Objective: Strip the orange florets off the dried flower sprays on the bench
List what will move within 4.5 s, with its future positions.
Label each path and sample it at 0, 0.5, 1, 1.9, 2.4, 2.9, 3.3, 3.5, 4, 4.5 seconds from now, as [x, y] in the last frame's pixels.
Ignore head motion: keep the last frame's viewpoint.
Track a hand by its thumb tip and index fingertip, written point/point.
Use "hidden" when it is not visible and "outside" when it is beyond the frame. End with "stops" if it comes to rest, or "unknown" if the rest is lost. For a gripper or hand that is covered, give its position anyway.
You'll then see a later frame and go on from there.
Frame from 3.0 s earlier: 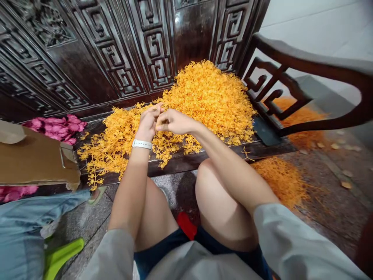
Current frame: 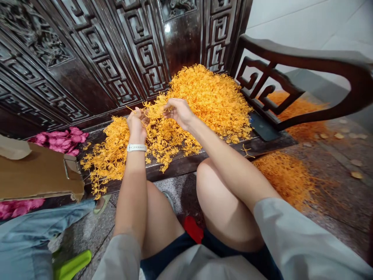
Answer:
orange flower spray: [149, 115] [150, 112] [149, 109] [146, 103] [148, 102] [159, 110] [166, 111] [159, 104] [146, 106] [135, 105]
right hand: [164, 104]/[168, 106] [168, 98]/[171, 104] [191, 95]/[191, 97] [168, 101]/[171, 110] [161, 104]/[167, 110] [167, 97]/[173, 109] [171, 98]/[175, 108] [170, 103]/[173, 110] [172, 84]/[170, 101] [179, 85]/[175, 99]

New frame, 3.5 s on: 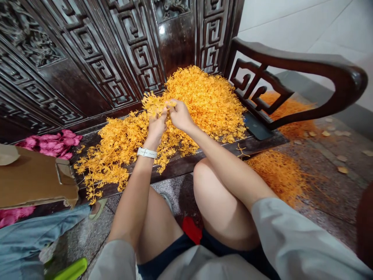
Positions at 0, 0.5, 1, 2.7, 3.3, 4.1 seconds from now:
orange flower spray: [155, 105] [143, 107] [131, 106] [119, 112] [151, 110] [169, 103]
left hand: [168, 105]/[165, 114] [153, 99]/[161, 110] [148, 104]/[151, 112] [133, 109]/[134, 115] [154, 116]/[148, 110] [161, 117]/[160, 108]
right hand: [166, 104]/[170, 111] [168, 85]/[167, 102] [175, 86]/[171, 99] [163, 101]/[162, 104] [172, 105]/[173, 99] [163, 95]/[168, 104]

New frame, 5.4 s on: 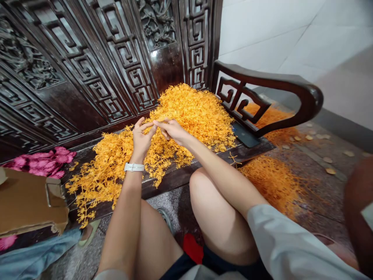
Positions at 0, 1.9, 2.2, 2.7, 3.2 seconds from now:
orange flower spray: [156, 123] [164, 111] [171, 141] [160, 123] [152, 118]
left hand: [158, 124]/[155, 123] [135, 124]/[130, 128] [149, 121]/[146, 115] [154, 117]/[154, 124] [137, 114]/[141, 115]

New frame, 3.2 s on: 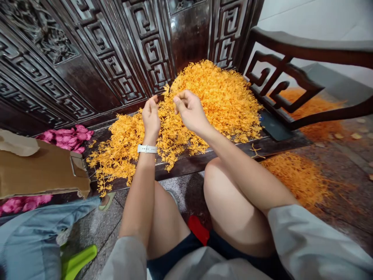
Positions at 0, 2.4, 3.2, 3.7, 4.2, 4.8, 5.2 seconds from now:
orange flower spray: [171, 100] [180, 107] [180, 106] [162, 155] [175, 108] [178, 111] [179, 113]
left hand: [155, 95]/[158, 97] [173, 104]/[171, 111] [176, 97]/[173, 104] [161, 110]/[160, 112] [164, 94]/[170, 100] [178, 102]/[178, 109] [161, 107]/[157, 110]
right hand: [172, 96]/[176, 103] [179, 97]/[184, 107] [181, 102]/[188, 112] [151, 136]/[155, 143] [176, 108]/[177, 110] [173, 106]/[181, 107] [169, 113]/[177, 115]

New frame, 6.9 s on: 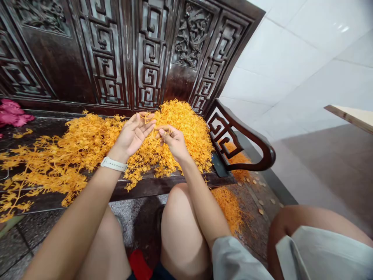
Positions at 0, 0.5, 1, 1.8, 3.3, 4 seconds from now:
orange flower spray: [161, 132] [243, 183] hidden hidden hidden hidden
small orange flower sprig: hidden hidden hidden [149, 136] [163, 137] [161, 136]
left hand: [141, 110]/[144, 113] [135, 139]/[136, 139] [134, 166]/[130, 159] [138, 144]/[135, 142] [153, 130]/[150, 127] [161, 137]/[160, 133]
right hand: [158, 128]/[157, 129] [246, 174]/[236, 170] [219, 197]/[217, 206] [157, 136]/[159, 139] [166, 138]/[167, 137] [158, 140]/[163, 138]

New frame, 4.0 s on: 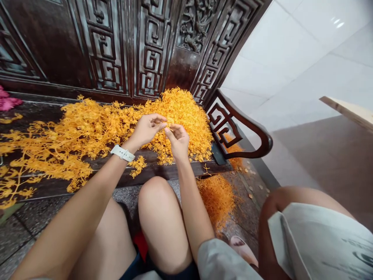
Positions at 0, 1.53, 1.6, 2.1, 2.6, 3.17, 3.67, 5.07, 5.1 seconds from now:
small orange flower sprig: [167, 125] [164, 136] [164, 135] [160, 133] [252, 175] hidden hidden hidden hidden
tangled bunch of orange flower sprays: [70, 135] [70, 135] [70, 135] [70, 135] [70, 135] [67, 135] [70, 132] [82, 126] [81, 126]
left hand: [168, 125]/[166, 122] [148, 108]/[145, 116] [152, 110]/[149, 119] [157, 115]/[156, 120] [139, 126]/[142, 125] [111, 128]/[104, 125] [111, 119]/[107, 123] [123, 120]/[118, 97] [123, 120]/[118, 97]
right hand: [166, 129]/[170, 127] [165, 132]/[166, 132] [165, 131]/[167, 131] [158, 136]/[163, 138] [232, 167]/[241, 151] [160, 149]/[159, 150] [124, 121]/[123, 122] [129, 112]/[132, 103] [129, 111]/[132, 103]

